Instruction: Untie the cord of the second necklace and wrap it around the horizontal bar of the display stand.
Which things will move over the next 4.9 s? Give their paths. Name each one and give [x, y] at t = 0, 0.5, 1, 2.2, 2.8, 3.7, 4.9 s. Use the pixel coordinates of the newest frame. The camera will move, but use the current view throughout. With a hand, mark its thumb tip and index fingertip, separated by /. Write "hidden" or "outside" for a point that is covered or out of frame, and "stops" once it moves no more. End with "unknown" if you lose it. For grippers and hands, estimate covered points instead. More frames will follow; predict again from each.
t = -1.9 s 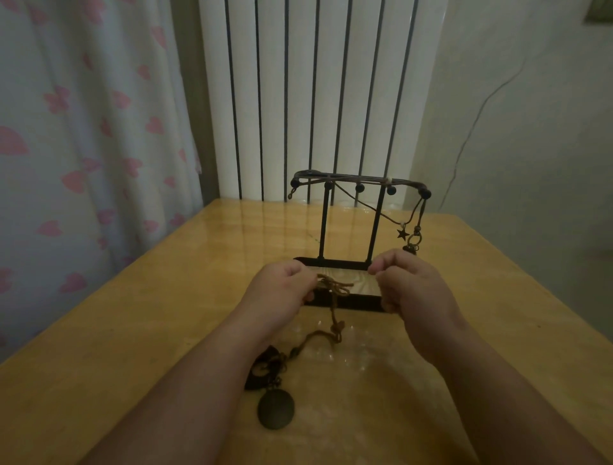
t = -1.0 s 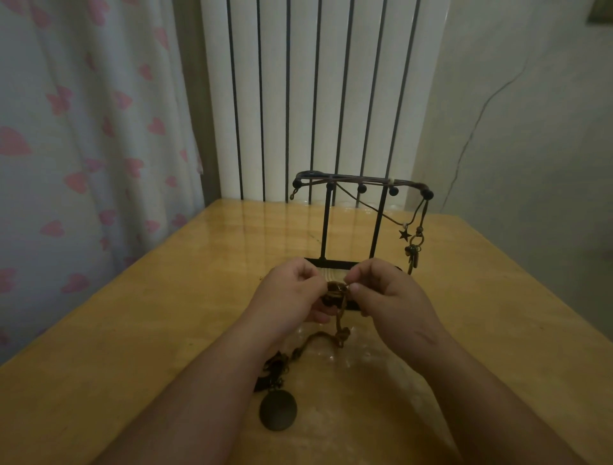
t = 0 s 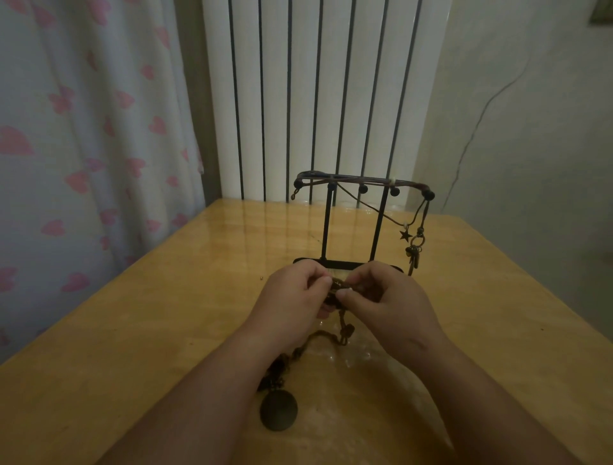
left hand: [330, 272]/[338, 280] [329, 270]/[341, 279] [318, 277]/[329, 257] [319, 270]/[331, 245] [326, 266]/[337, 236] [334, 273]/[344, 266] [328, 272]/[343, 277]
right hand: [339, 287]/[344, 284] [337, 289]/[343, 288] [326, 296]/[333, 285] [337, 280]/[331, 270] [342, 280]/[327, 277] [333, 288]/[325, 278] [334, 290]/[334, 277]

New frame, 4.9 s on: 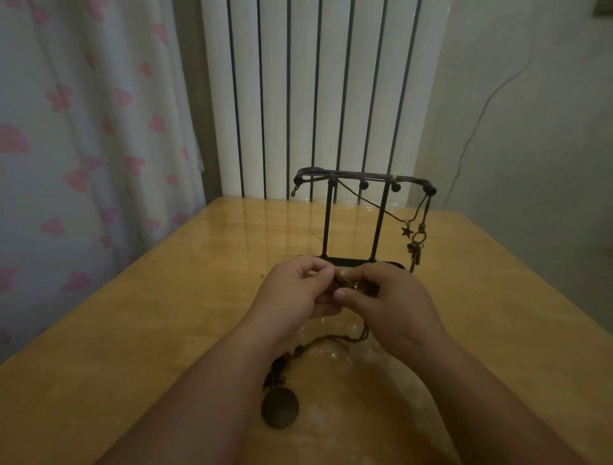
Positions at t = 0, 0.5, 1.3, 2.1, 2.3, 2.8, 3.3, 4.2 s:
brown cord necklace with ring and disc pendants: [281, 365] [282, 365] [280, 363] [280, 362] [280, 362] [278, 362] [308, 364] [317, 368]
left hand: [329, 269]/[343, 274] [321, 268]/[332, 262] [330, 269]/[341, 244] [335, 276]/[349, 270] [333, 267]/[340, 258] [337, 276]/[343, 271] [323, 266]/[336, 266] [307, 243]/[310, 265]
right hand: [334, 287]/[335, 274] [327, 292]/[336, 281] [376, 257]/[373, 256] [368, 269]/[354, 244] [371, 268]/[350, 259] [370, 263]/[356, 268] [387, 259]/[375, 266] [371, 297]/[355, 301]

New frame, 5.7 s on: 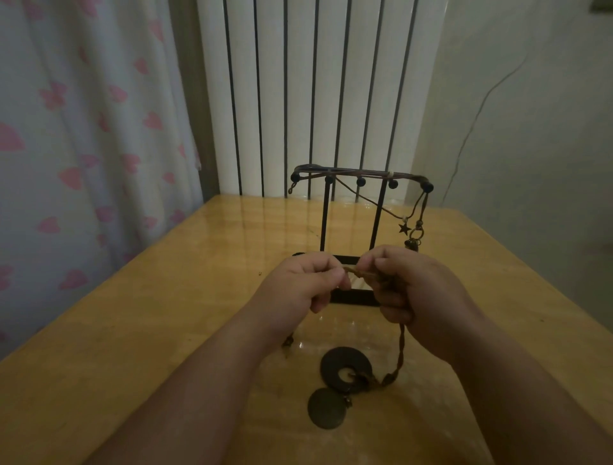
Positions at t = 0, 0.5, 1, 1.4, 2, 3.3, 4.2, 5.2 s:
left hand: [340, 267]/[350, 290] [329, 259]/[325, 289] [328, 248]/[329, 286] [322, 258]/[330, 257] [346, 269]/[355, 267] [333, 282]/[338, 287] [332, 299]/[341, 305] [335, 278]/[337, 285]
right hand: [372, 262]/[354, 272] [355, 272]/[347, 276] [350, 281]/[343, 284] [364, 265]/[354, 272] [358, 268]/[345, 279] [340, 283]/[334, 293] [330, 300]/[336, 300] [343, 282]/[340, 284]

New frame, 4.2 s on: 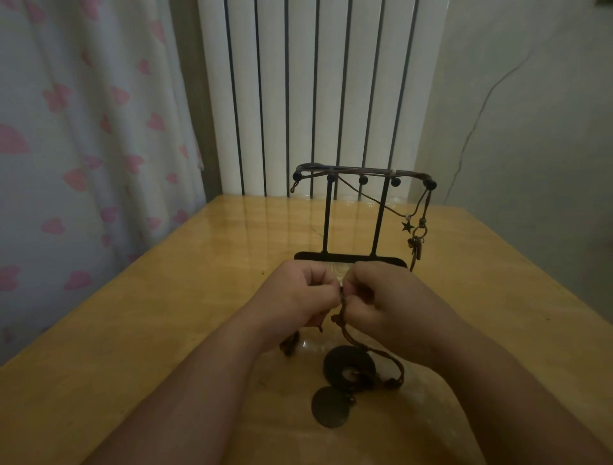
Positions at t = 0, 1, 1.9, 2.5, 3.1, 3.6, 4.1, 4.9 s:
left hand: [336, 298]/[344, 303] [338, 277]/[340, 284] [339, 273]/[347, 287] [337, 283]/[342, 294] [341, 285]/[346, 298] [345, 277]/[355, 286] [339, 276]/[344, 281] [340, 289]/[342, 289]
right hand: [333, 299]/[339, 299] [346, 281]/[343, 283] [345, 272]/[341, 280] [338, 290]/[342, 290] [336, 288]/[344, 291] [346, 283]/[348, 284] [337, 281]/[339, 280] [337, 285]/[335, 286]

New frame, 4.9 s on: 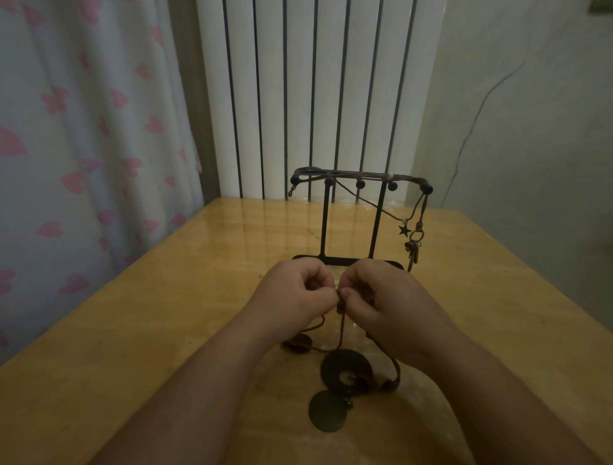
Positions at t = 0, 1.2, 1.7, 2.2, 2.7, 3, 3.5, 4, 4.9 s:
left hand: [337, 292]/[339, 293] [333, 292]/[337, 301] [332, 281]/[338, 294] [341, 290]/[348, 300] [336, 280]/[340, 289] [334, 285]/[338, 293] [338, 283]/[348, 290] [333, 290]/[336, 300] [324, 288]/[327, 300]
right hand: [335, 289]/[332, 290] [338, 285]/[332, 289] [336, 278]/[332, 280] [336, 295]/[344, 298] [336, 284]/[335, 285] [330, 295]/[337, 296] [337, 283]/[338, 287] [324, 292]/[329, 293] [332, 286]/[328, 283]

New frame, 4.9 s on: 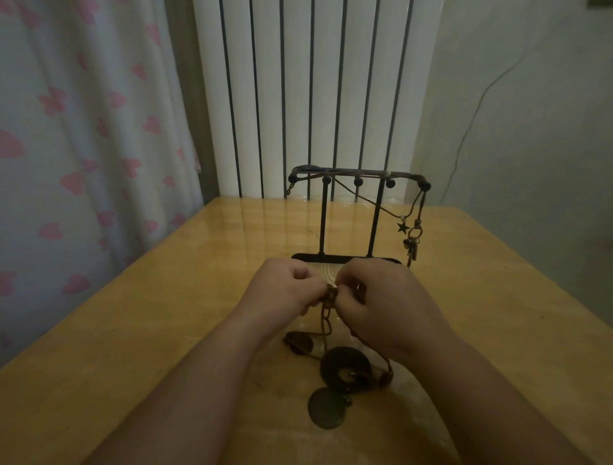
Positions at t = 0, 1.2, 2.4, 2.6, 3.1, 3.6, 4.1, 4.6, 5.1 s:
left hand: [323, 285]/[326, 297] [335, 278]/[342, 290] [325, 255]/[336, 273] [329, 262]/[339, 257] [345, 268]/[345, 270] [340, 286]/[342, 289] [338, 277]/[344, 287] [340, 283]/[342, 294] [330, 271]/[338, 273]
right hand: [332, 284]/[327, 280] [328, 287]/[332, 287] [353, 278]/[348, 277] [351, 275]/[350, 277] [348, 271]/[347, 270] [341, 288]/[341, 282] [346, 284]/[348, 290] [336, 287]/[343, 293] [345, 272]/[339, 283]

